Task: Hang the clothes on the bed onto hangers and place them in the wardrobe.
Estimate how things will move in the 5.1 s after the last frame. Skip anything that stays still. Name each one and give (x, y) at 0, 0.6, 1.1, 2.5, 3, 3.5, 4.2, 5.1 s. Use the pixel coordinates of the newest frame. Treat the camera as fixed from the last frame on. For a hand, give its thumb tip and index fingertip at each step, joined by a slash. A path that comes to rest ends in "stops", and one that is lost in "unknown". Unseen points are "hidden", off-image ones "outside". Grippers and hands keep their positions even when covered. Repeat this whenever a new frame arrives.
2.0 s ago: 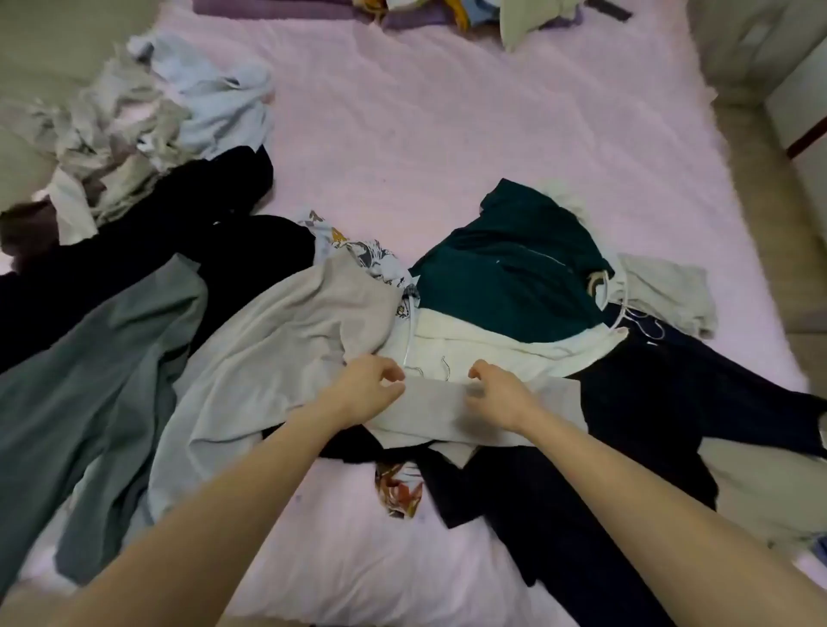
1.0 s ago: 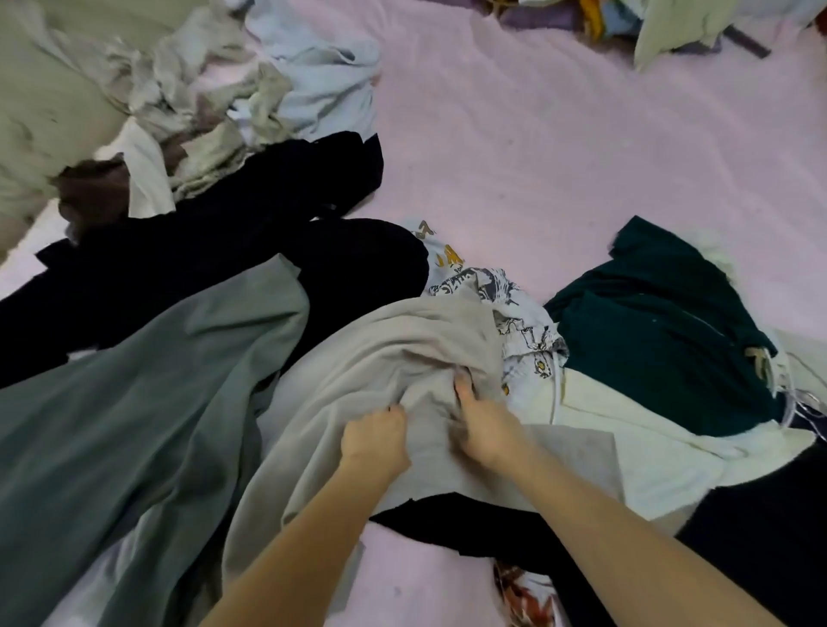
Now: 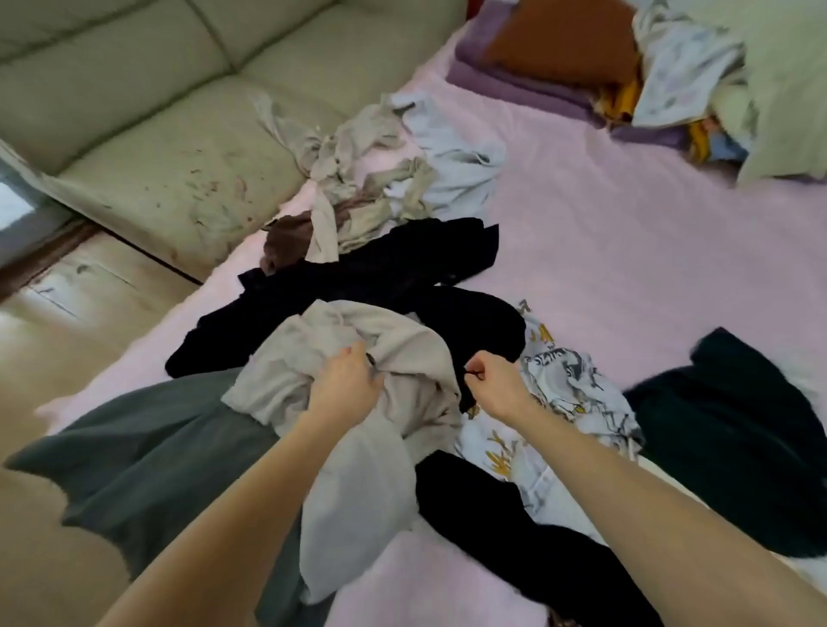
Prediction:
light gray sweatshirt: (362, 407) (336, 341) stops
white cartoon-print garment on hanger: (556, 414) (556, 414) (580, 433) (528, 312) (510, 394) outside outside (821, 581)
black long garment: (472, 330) (472, 330) (472, 330) (444, 438) (376, 394) (456, 339) stops
left hand: (379, 368)/(364, 348) (612, 518)/(599, 496) (618, 526)/(604, 534) (457, 471)/(431, 471) (483, 344)/(472, 341) unknown
right hand: (467, 372)/(466, 368) (655, 514)/(657, 515) (661, 523)/(654, 523) (461, 353)/(453, 342) (635, 271)/(644, 290) unknown

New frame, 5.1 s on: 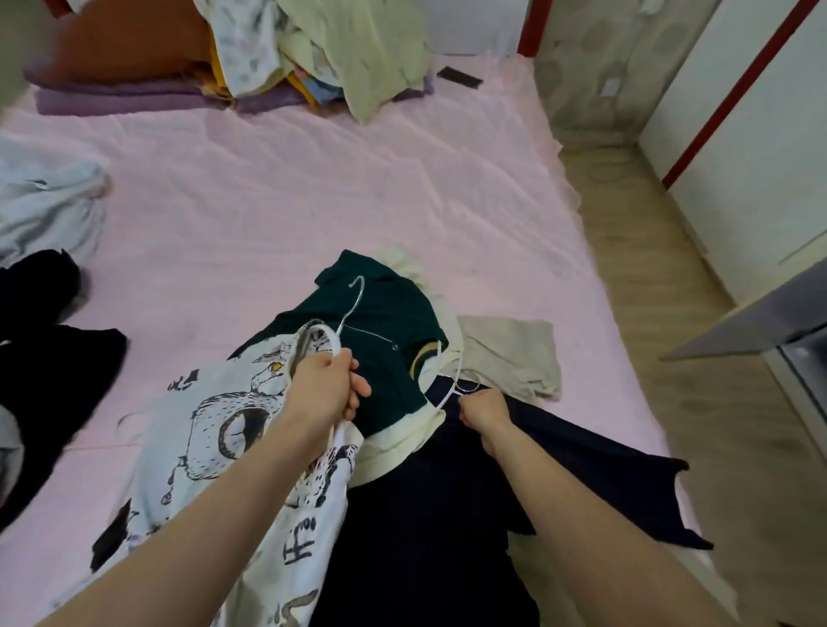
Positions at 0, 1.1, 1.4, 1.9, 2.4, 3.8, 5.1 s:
white cartoon-print garment on hanger: (246, 465) (225, 480) outside hidden hidden hidden hidden
green and cream shirts on hangers: (381, 349) (369, 355) (316, 372) (308, 575) hidden hidden hidden
left hand: (344, 349)/(356, 367) (256, 326)/(283, 338) outside unknown
right hand: (460, 406)/(457, 408) (394, 310)/(390, 316) (291, 213)/(279, 216) unknown

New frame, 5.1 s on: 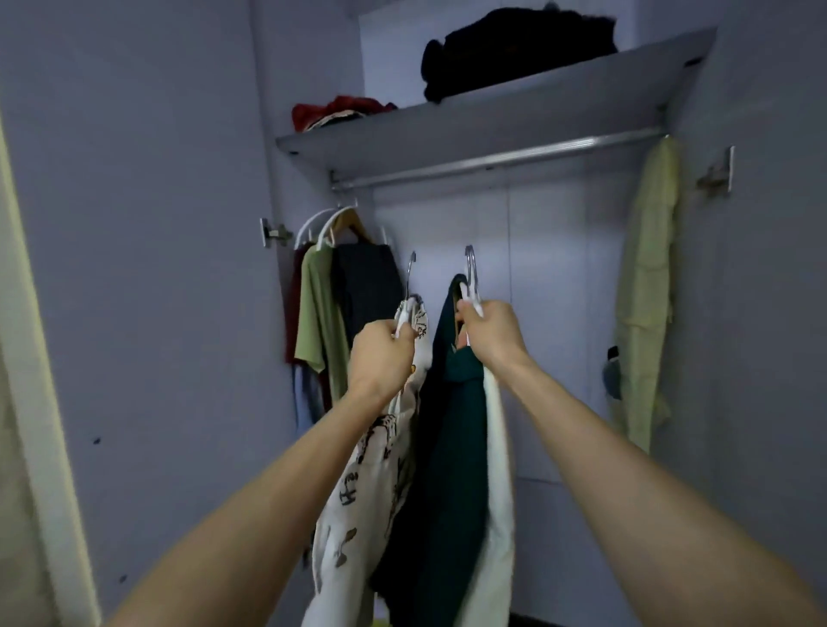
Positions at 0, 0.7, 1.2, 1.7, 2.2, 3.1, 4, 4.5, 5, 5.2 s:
white cartoon-print garment on hanger: (368, 485) (420, 309) (403, 272) (393, 271) (388, 271) hidden hidden hidden hidden hidden
green and cream shirts on hangers: (455, 478) (471, 311) (442, 267) (436, 263) (436, 267) (383, 283) (389, 405) hidden hidden hidden
left hand: (403, 324)/(405, 357) (413, 213)/(413, 233) (402, 190)/(400, 200) (389, 207)/(389, 210) (386, 212)/(390, 216) (368, 217)/(362, 212) (537, 450)/(543, 448) unknown
right hand: (464, 301)/(454, 321) (454, 219)/(450, 232) (443, 199)/(438, 211) (432, 191)/(428, 201) (421, 199)/(422, 206) (377, 196)/(373, 205) (575, 494)/(588, 507) unknown

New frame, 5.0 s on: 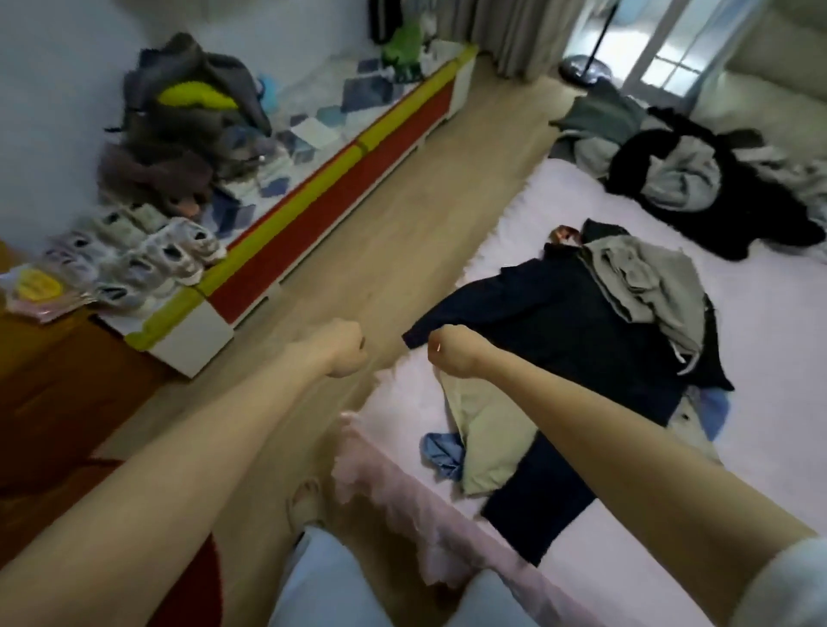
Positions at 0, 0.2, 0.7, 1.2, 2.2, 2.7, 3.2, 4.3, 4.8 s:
khaki trousers on hanger: (650, 287) (650, 287) (650, 287) (650, 287) (665, 284) (669, 278) (642, 283) (619, 326) (680, 270)
left hand: (359, 348)/(353, 354) (397, 291)/(388, 293) (407, 194)/(403, 196) (550, 139)/(551, 145) (591, 264)/(639, 274) (634, 258)/(637, 268) (665, 262)/(654, 264) (694, 299)/(676, 302) (805, 238)/(792, 241)
right hand: (436, 347)/(437, 357) (480, 326)/(480, 335) (468, 241)/(464, 252) (586, 216)/(581, 225) (611, 290)/(640, 283) (641, 293)/(640, 286) (618, 307)/(617, 309) (686, 330)/(697, 335) (816, 264)/(805, 270)

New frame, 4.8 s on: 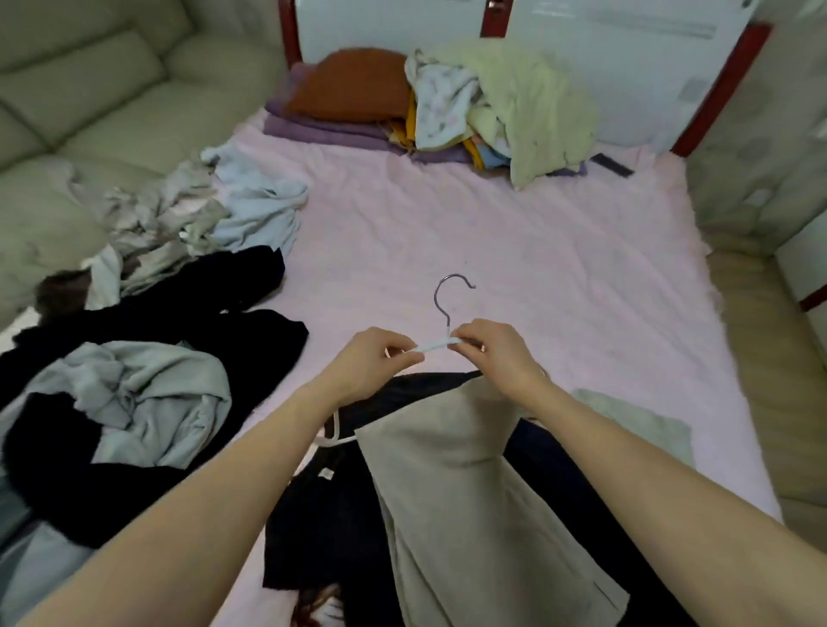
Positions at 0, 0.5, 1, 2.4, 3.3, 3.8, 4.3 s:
khaki trousers on hanger: (465, 504) outside hidden outside (102, 507) (138, 476) (53, 563)
black T-shirt on white hanger: (336, 524) (336, 524) (336, 524) (336, 524) (385, 496) (386, 471) (377, 513)
left hand: (422, 351)/(419, 363) (130, 120)/(147, 216) unknown
right hand: (450, 339)/(450, 346) (404, 145)/(390, 61) unknown

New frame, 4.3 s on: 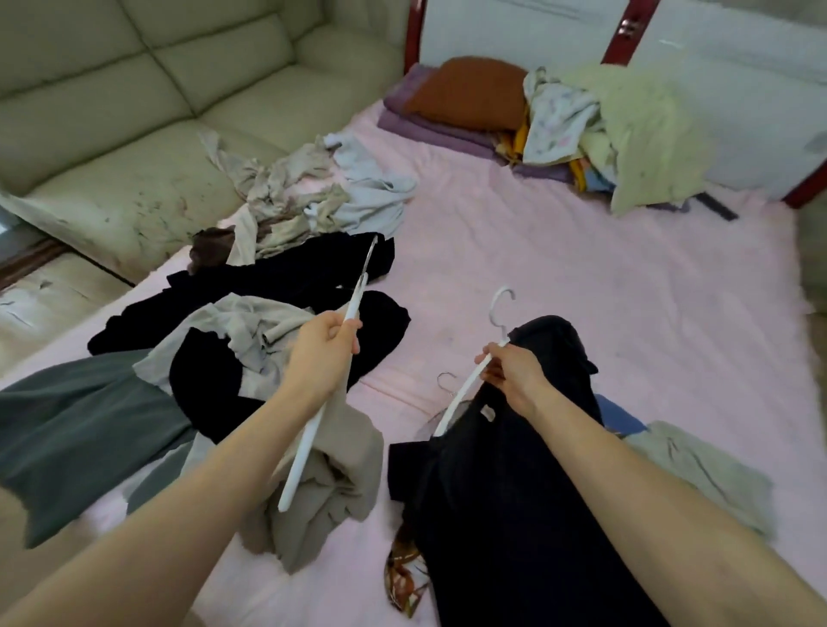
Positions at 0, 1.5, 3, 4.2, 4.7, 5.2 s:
khaki trousers on hanger: (323, 465) outside hidden hidden hidden hidden

